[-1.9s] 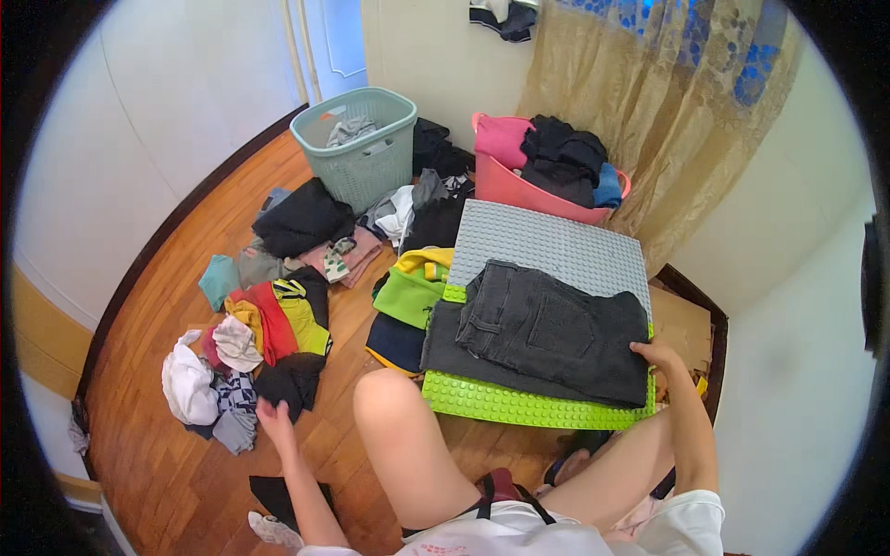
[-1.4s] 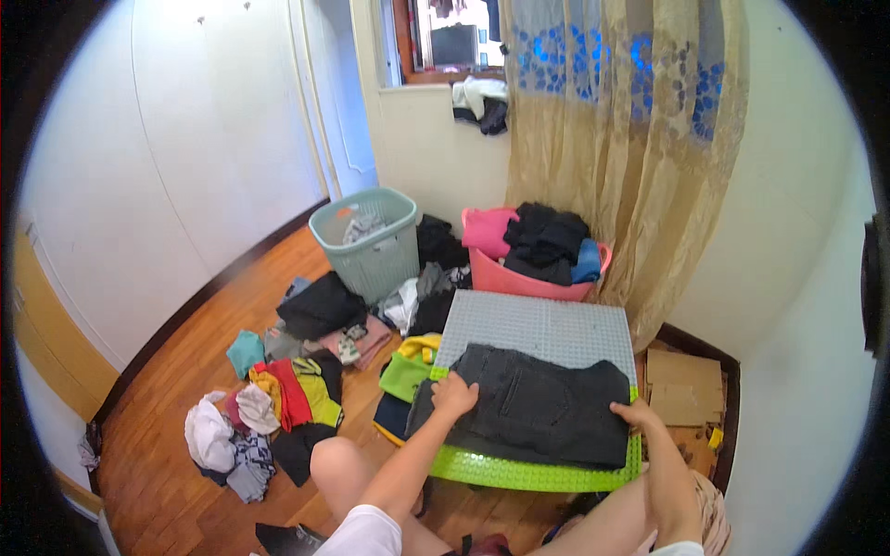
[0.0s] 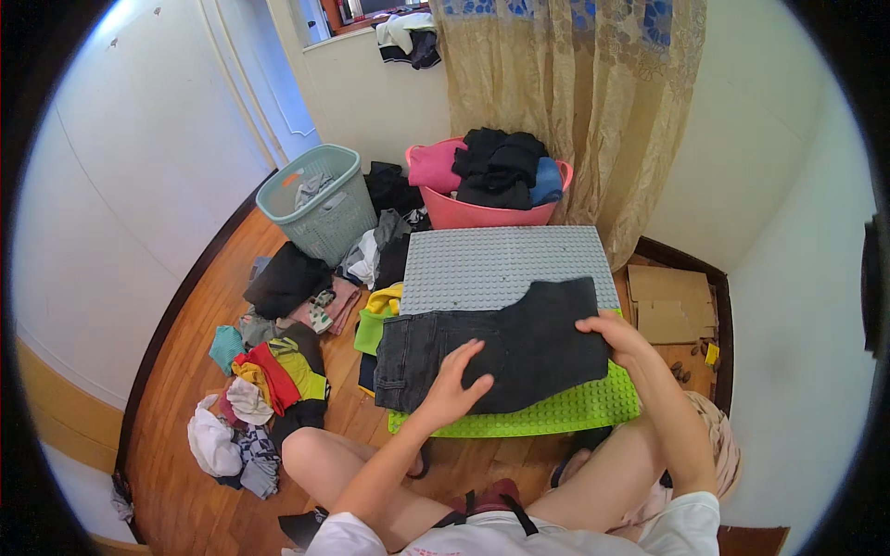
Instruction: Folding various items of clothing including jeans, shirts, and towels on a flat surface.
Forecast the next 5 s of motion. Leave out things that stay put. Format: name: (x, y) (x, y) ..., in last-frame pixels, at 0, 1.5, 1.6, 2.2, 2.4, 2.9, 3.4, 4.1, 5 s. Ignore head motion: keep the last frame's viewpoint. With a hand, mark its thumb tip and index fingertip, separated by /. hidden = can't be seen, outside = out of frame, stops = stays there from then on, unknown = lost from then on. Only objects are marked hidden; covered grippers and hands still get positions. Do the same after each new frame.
dark grey jeans: (498, 353) (518, 348) (522, 348) (513, 345) (496, 345) (490, 342) (497, 344) (458, 330) (447, 342)
left hand: (491, 382)/(479, 342) (428, 348)/(419, 332) (436, 342)/(427, 322) (552, 349)/(554, 340) (524, 353)/(549, 345) (508, 371)/(500, 353) (537, 355)/(538, 331) (436, 344)/(457, 332) (418, 366)/(400, 359)
right hand: (579, 324)/(572, 318) (605, 326)/(619, 314) (621, 329)/(634, 324) (602, 340)/(607, 322) (528, 359)/(563, 316) (507, 369)/(538, 328) (579, 345)/(589, 339) (454, 343)/(461, 311) (466, 344)/(478, 329)

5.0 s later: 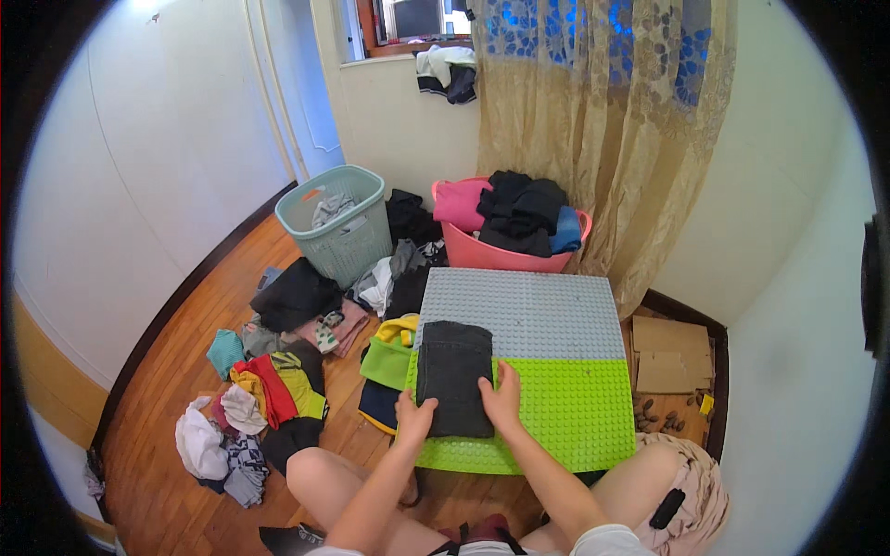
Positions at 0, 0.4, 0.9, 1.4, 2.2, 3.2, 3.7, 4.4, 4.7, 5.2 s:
dark grey jeans: (455, 378) (452, 370) (492, 311) (508, 220) (485, 222) stops
black long-sleeve shirt with white lettering: (291, 539) (291, 539) (291, 539) (291, 539) (291, 539) (275, 519) (374, 300) (505, 336) stops
left hand: (422, 399)/(404, 390) (436, 373)/(445, 382) (483, 380)/(467, 372) (485, 377)/(484, 367) (372, 319)/(386, 301) (266, 503)/(269, 501) (353, 324)/(369, 296) (434, 312)/(435, 314) (471, 347)/(471, 344) (536, 390)/(529, 357)
right hand: (473, 382)/(485, 368) (491, 392)/(481, 381) (531, 326)/(545, 308) (531, 233)/(543, 227) (433, 378)/(439, 362) (437, 378)/(435, 354) (387, 370)/(391, 325) (659, 321)/(660, 324) (565, 358)/(576, 359) (560, 348)/(544, 340)

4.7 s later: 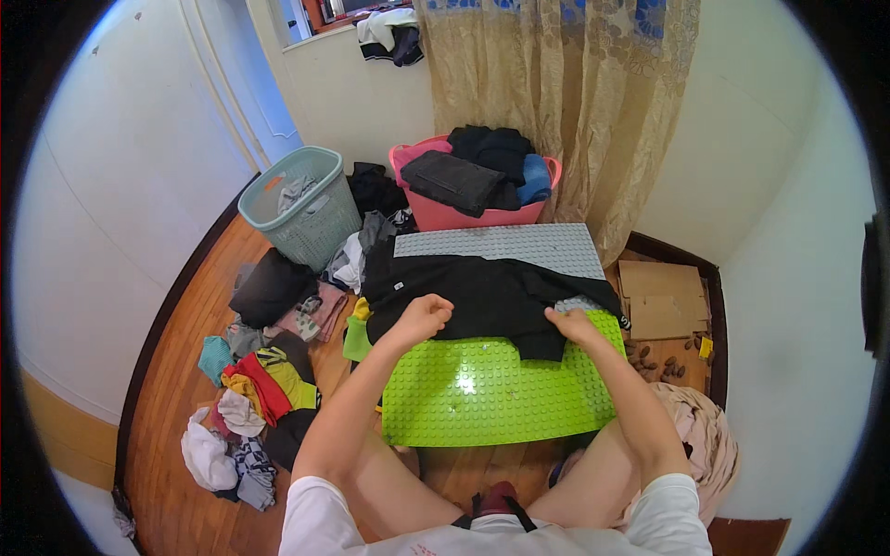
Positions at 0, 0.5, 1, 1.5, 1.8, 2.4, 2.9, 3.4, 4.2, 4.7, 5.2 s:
black long-sleeve shirt with white lettering: (480, 296) (468, 309) (616, 545) (576, 337) (573, 175) (541, 309) (539, 214) (692, 451) hidden hidden hidden
left hand: (445, 314)/(446, 310) (516, 354)/(503, 319) (481, 220)/(497, 208) (418, 82)/(421, 77) (378, 36)/(383, 30) (359, 23)/(369, 50) (496, 4)/(500, 33) (481, 85)/(488, 10) (432, 71)/(405, 6) (300, 22)/outside (303, 50)/(284, 28)
right hand: (549, 312)/(562, 312) (535, 307)/(517, 298) (520, 288)/(533, 250) (642, 118)/(618, 105) (689, 77)/(673, 75) (677, 41)/(657, 51) outside/(520, 25) (542, 62)/(530, 76) (477, 271)/(501, 206) (457, 375)/(452, 325) (523, 348)/(533, 338)

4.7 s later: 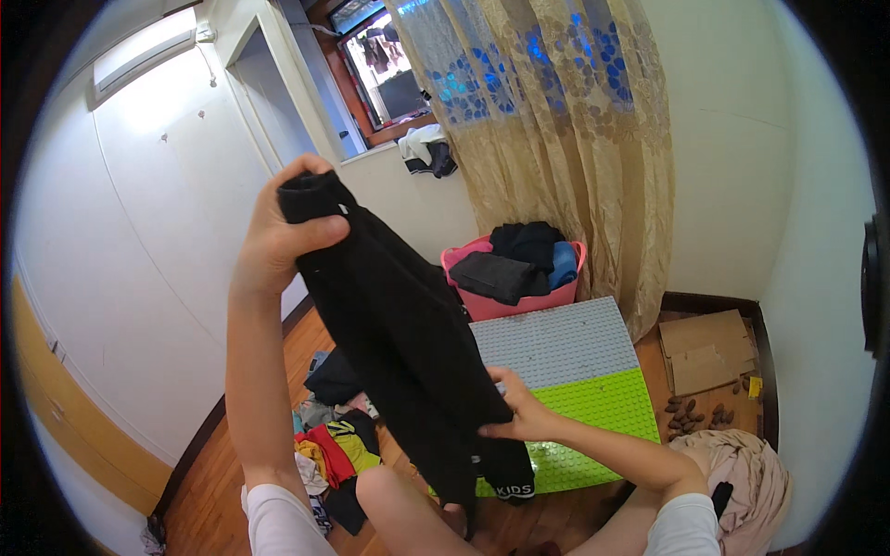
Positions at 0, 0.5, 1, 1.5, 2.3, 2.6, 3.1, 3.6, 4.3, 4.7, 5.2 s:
black long-sleeve shirt with white lettering: (403, 347) (400, 337) (520, 262) (565, 405) (557, 402) (554, 404) (554, 404) (559, 401) (546, 401) (545, 399) (544, 392)
left hand: (348, 229)/(329, 186) (355, 218)/(342, 199) (415, 284)/(400, 268) (546, 499)/(549, 483) (585, 496)/(591, 474) (578, 493)/(586, 473) (567, 498)/(579, 474) (533, 498)/(550, 476) (522, 410)/(520, 409) (522, 398)/(520, 392) (546, 431)/(555, 404)
right hand: (484, 424)/(480, 385) (553, 409)/(564, 401) (698, 262)/(703, 249) (708, 345)/(706, 338) (536, 332)/(537, 321) (529, 345)/(536, 322) (559, 389)/(567, 364) (577, 500)/(566, 457) (567, 420)/(573, 414) (565, 412)/(577, 402) (570, 453)/(557, 432)

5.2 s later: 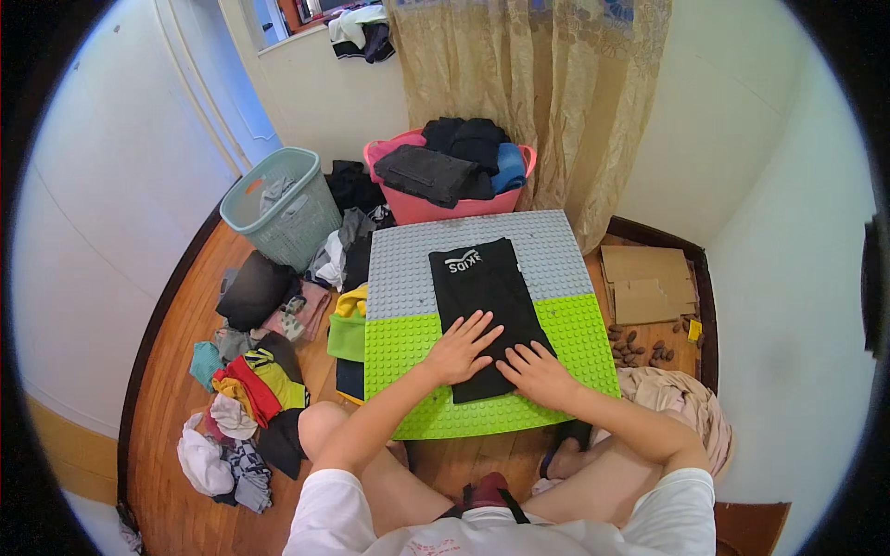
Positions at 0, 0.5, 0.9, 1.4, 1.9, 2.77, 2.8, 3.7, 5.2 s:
black long-sleeve shirt with white lettering: (487, 313) (482, 330) (485, 324) (483, 327) (482, 334) (473, 337) (473, 338) (481, 330) (501, 144)
left hand: (490, 359)/(500, 327) (472, 343)/(488, 360) (433, 318)/(456, 330) (438, 313)/(438, 315) (444, 321)/(441, 312) (441, 337)/(441, 334) (442, 338)/(442, 336) (436, 338)/(439, 341) (434, 334)/(433, 325)
right hand: (518, 385)/(504, 361) (522, 372)/(510, 358) (487, 278)/(480, 264) (476, 285)/(488, 271) (441, 280)/(457, 285) (419, 280)/(437, 284) (419, 281)/(437, 285) (515, 306)/(527, 299) (410, 293)/(408, 284)

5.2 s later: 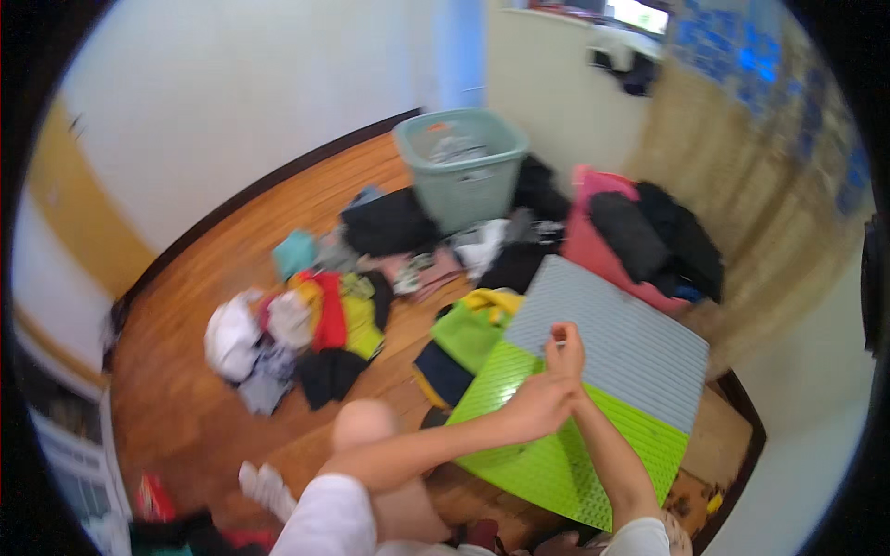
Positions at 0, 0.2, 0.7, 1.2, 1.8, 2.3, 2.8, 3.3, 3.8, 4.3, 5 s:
lime-yellow polo shirt: (360, 314) (360, 314) (360, 314) (360, 314) (375, 374) (394, 428) (389, 426) (457, 284) (645, 429) (643, 426) (671, 448)
red garment: (328, 310) (328, 310) (328, 310) (331, 307) (332, 353) (334, 411) stops
plain black garment: (328, 375) (328, 375) (320, 376) (323, 375) (317, 411) (324, 468) (324, 468) (324, 468) (324, 468) (324, 468) hidden
left hand: (571, 405)/(575, 395) (547, 389)/(549, 367) (356, 360)/(352, 354) (372, 358)/(352, 332) (359, 407)/(357, 396) (376, 447)/(373, 440) (377, 392)/(378, 388) (425, 277)/(418, 257) (601, 394)/(610, 356) (682, 329)/(684, 316) (637, 414)/(664, 351)
right hand: (555, 339)/(559, 330) (509, 363)/(517, 347) (516, 380)/(523, 359) (517, 390)/(525, 366) (513, 384)/(522, 361) (510, 376)/(518, 354) (507, 374)/(516, 354) (445, 340)/(484, 274) (724, 280)/(742, 257) (756, 402)/(768, 360) (766, 403)/(749, 370)

